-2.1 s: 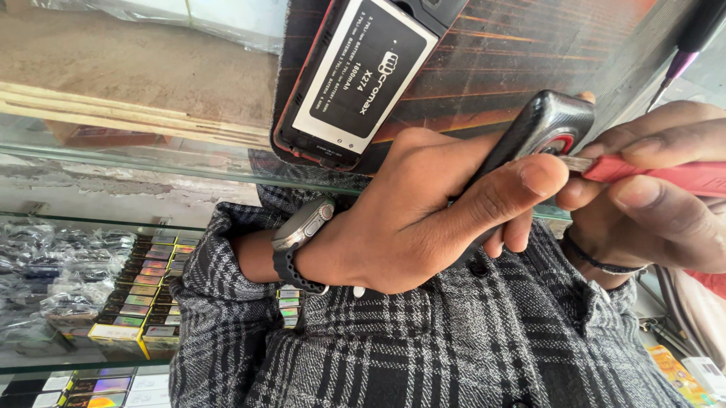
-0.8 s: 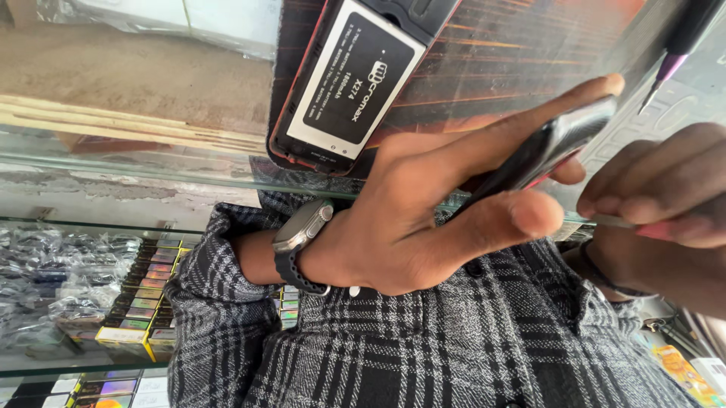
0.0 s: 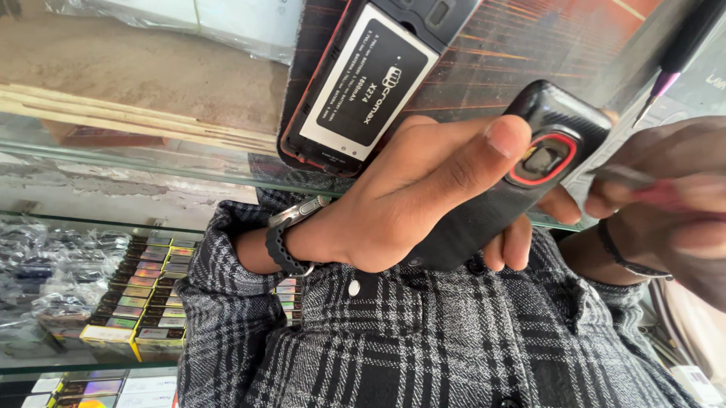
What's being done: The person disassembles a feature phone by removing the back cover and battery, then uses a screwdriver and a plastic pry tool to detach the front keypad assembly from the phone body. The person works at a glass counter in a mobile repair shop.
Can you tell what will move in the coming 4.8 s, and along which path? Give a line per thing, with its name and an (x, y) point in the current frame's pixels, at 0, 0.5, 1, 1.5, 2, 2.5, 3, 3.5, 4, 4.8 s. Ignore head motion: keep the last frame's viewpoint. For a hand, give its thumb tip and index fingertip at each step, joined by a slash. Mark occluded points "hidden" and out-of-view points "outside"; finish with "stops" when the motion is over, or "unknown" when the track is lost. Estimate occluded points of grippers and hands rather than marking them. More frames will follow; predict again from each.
black phone back cover with red camera ring: (510, 190) (515, 196) (513, 198) (504, 189) (505, 194) (509, 193) (522, 185) (544, 135) (559, 146) (492, 202)
red-handled pry tool: (675, 198) (669, 208) (666, 185) (649, 216) (652, 219) (667, 219) (694, 202) (691, 225) (692, 242) (652, 264)
left hand: (487, 134)/(553, 190) (509, 143)/(550, 209) (493, 142)/(555, 197) (496, 160)/(536, 179) (511, 155)/(539, 191) (519, 129)/(555, 191) (512, 113)/(553, 211) (523, 149)/(563, 186) (522, 202)/(583, 123) (504, 334)/(533, 110)
right hand: (705, 221)/(654, 195) (665, 232)/(641, 197) (689, 195)/(661, 172) (616, 210)/(580, 203) (587, 192)/(548, 195) (615, 208)/(587, 214) (677, 225)/(651, 195) (643, 208)/(626, 185) (673, 229)/(652, 195) (530, 227)/(516, 212)

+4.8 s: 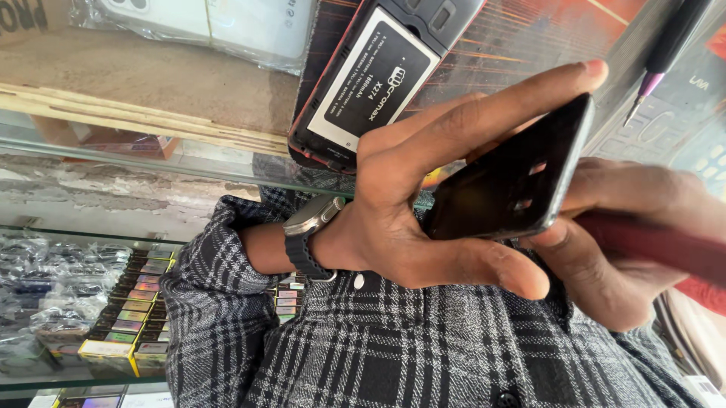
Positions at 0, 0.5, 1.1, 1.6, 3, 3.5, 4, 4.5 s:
black phone back cover with red camera ring: (505, 181) (513, 205) (516, 193) (515, 160) (517, 171) (278, 234) (403, 170) (418, 33)
black and red feature phone body with battery: (386, 66) (386, 66) (386, 66) (386, 66) (386, 66) (386, 66) (386, 66) (421, 58)
red-handled pry tool: (658, 244) (690, 277) (690, 253) (689, 280) (710, 131) (666, 97) (609, 92) (562, 90)
left hand: (521, 310)/(541, 92) (536, 323)/(590, 107) (516, 332)/(582, 103) (503, 278)/(546, 95) (537, 120)/(567, 108) (356, 222)/(286, 91) (394, 171)/(432, 10) (393, 126)/outside
right hand: (538, 215)/(523, 202) (520, 205)/(558, 171) (507, 197)/(576, 136) (501, 214)/(547, 163) (693, 125)/(649, 109) (600, 120)/(626, 102) (603, 112)/(633, 92) (559, 124)/(584, 122)

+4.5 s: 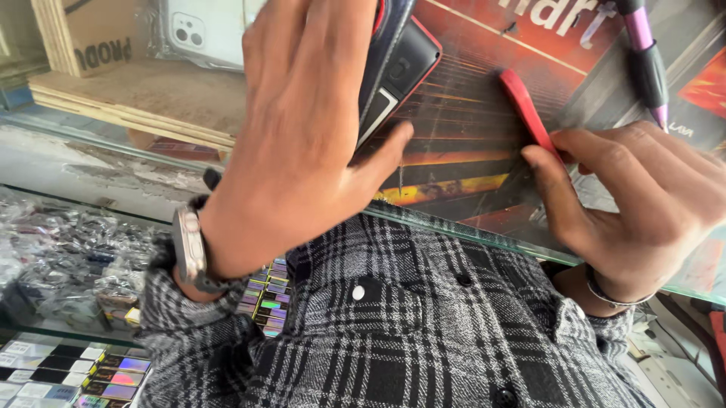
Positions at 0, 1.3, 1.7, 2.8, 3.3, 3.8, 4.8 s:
black phone back cover with red camera ring: (383, 57) (468, 158) (503, 163) (607, 209) (578, 202) (568, 194) (581, 212)
black and red feature phone body with battery: (399, 79) (443, 132) (487, 134) (577, 205) (561, 200) (547, 188) (552, 123)
red-handled pry tool: (531, 116) (582, 47) stops
left hand: (373, 140)/outside (444, 186)/(444, 154) (435, 210)/(412, 124) (527, 210)/(525, 153) (527, 213)/(523, 156) (524, 210)/(533, 136) (480, 107)/(551, 82)
right hand: (548, 151)/(572, 150) (613, 163)/(606, 114) (642, 161)/(612, 104) (569, 234)/(640, 174) (577, 228)/(617, 147) (633, 231)/(673, 142) (685, 208)/outside

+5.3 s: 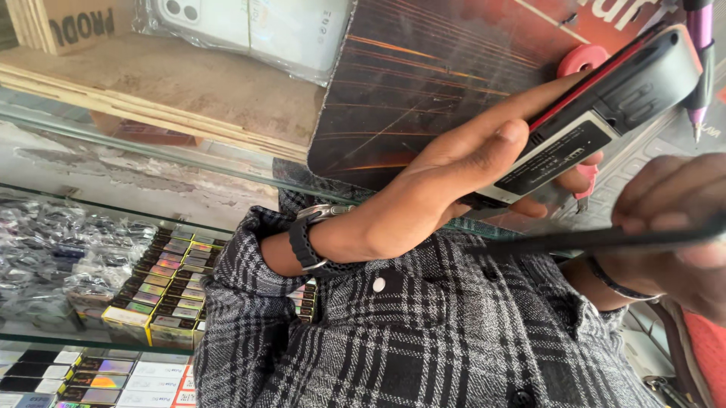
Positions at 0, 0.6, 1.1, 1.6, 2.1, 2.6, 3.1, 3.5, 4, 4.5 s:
black phone back cover with red camera ring: (601, 240) (600, 161) (590, 140) (616, 167) (583, 175) (568, 172) (572, 139) (626, 132) (642, 180) (607, 156)
black and red feature phone body with battery: (584, 125) (587, 110) (557, 109) (546, 163) (551, 164) (538, 157) (540, 135) (575, 126) (595, 142) (596, 138)
left hand: (500, 138)/(552, 99) (513, 156)/(562, 97) (512, 174)/(549, 89) (493, 242)/(568, 99) (490, 246)/(567, 118) (511, 247)/(593, 117) (510, 202)/(566, 96) (498, 201)/(558, 108) (529, 211)/(585, 115) (532, 248)/(571, 143)
right hand: (659, 218)/(675, 215) (690, 167)/(628, 129) (682, 144)/(604, 103) (706, 140)/(666, 76) (683, 151)/(672, 85) (663, 127)/(670, 66) (552, 278)/(675, 105) (524, 250)/(695, 97) (589, 161)/(548, 186) (557, 195)/(561, 151)

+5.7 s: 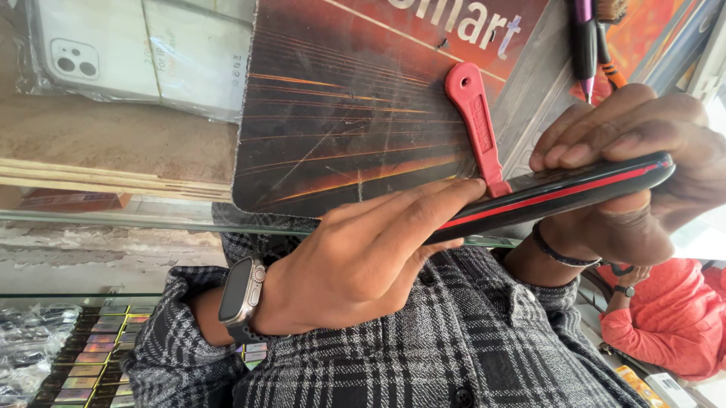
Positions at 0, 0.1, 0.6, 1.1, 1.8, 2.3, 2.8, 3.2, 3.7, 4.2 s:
black phone back cover with red camera ring: (550, 204) (545, 209) (536, 199) (525, 181) (519, 209) (510, 193) (506, 242) (500, 222) (483, 146) hidden
black and red feature phone body with battery: (544, 189) (539, 190) (530, 183) (517, 162) (513, 195) (522, 226) (517, 264) (511, 243) (473, 186) (470, 190)
left hand: (449, 237)/(478, 172) (429, 218)/(466, 171) (421, 214)/(469, 160) (438, 239)/(447, 164) (461, 224)/(467, 150) (459, 259)/(453, 160) (486, 307)/(480, 212) (465, 263)/(463, 197) (422, 177)/(409, 113) (453, 216)/(450, 152)
right hand: (634, 197)/(617, 140) (636, 195)/(616, 135) (653, 174)/(610, 137) (641, 163)/(606, 122) (541, 208)/(536, 162) (604, 259)/(554, 188) (566, 290)/(538, 230) (549, 271)/(535, 208) (599, 217)/(591, 131) (561, 239)/(560, 169)

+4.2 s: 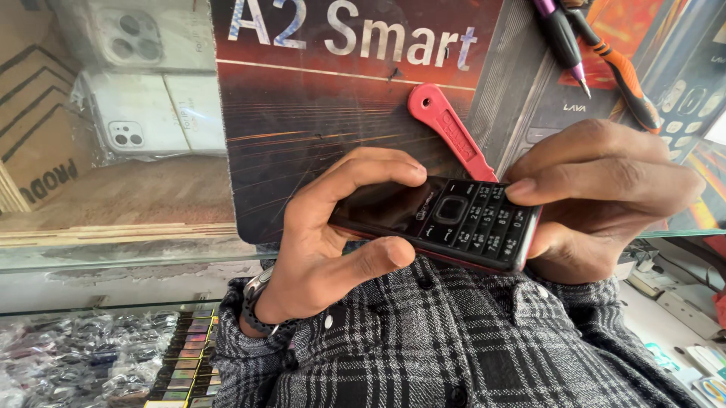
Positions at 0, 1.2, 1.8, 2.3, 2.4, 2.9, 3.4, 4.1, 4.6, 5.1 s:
black phone back cover with red camera ring: hidden (464, 251) (448, 241) hidden hidden hidden hidden hidden hidden (389, 227)
black and red feature phone body with battery: (433, 215) (456, 219) (447, 218) (464, 207) (461, 207) (460, 197) (457, 193) (444, 191) (449, 196) (391, 244)
left hand: (404, 248)/(416, 179) (460, 269)/(434, 235) (451, 260)/(417, 217) (458, 273)/(423, 226) (458, 269)/(423, 228) (452, 255)/(421, 216) (454, 253)/(421, 211) (449, 251)/(413, 209) (449, 250)/(409, 209) (415, 263)/(346, 222)
right hand: (526, 254)/(528, 180) (467, 251)/(482, 212) (443, 243)/(469, 197) (478, 252)/(538, 198) (475, 249)/(533, 195) (473, 234)/(516, 193) (467, 236)/(518, 176) (459, 231)/(499, 181) (464, 235)/(512, 183) (410, 241)/(429, 204)

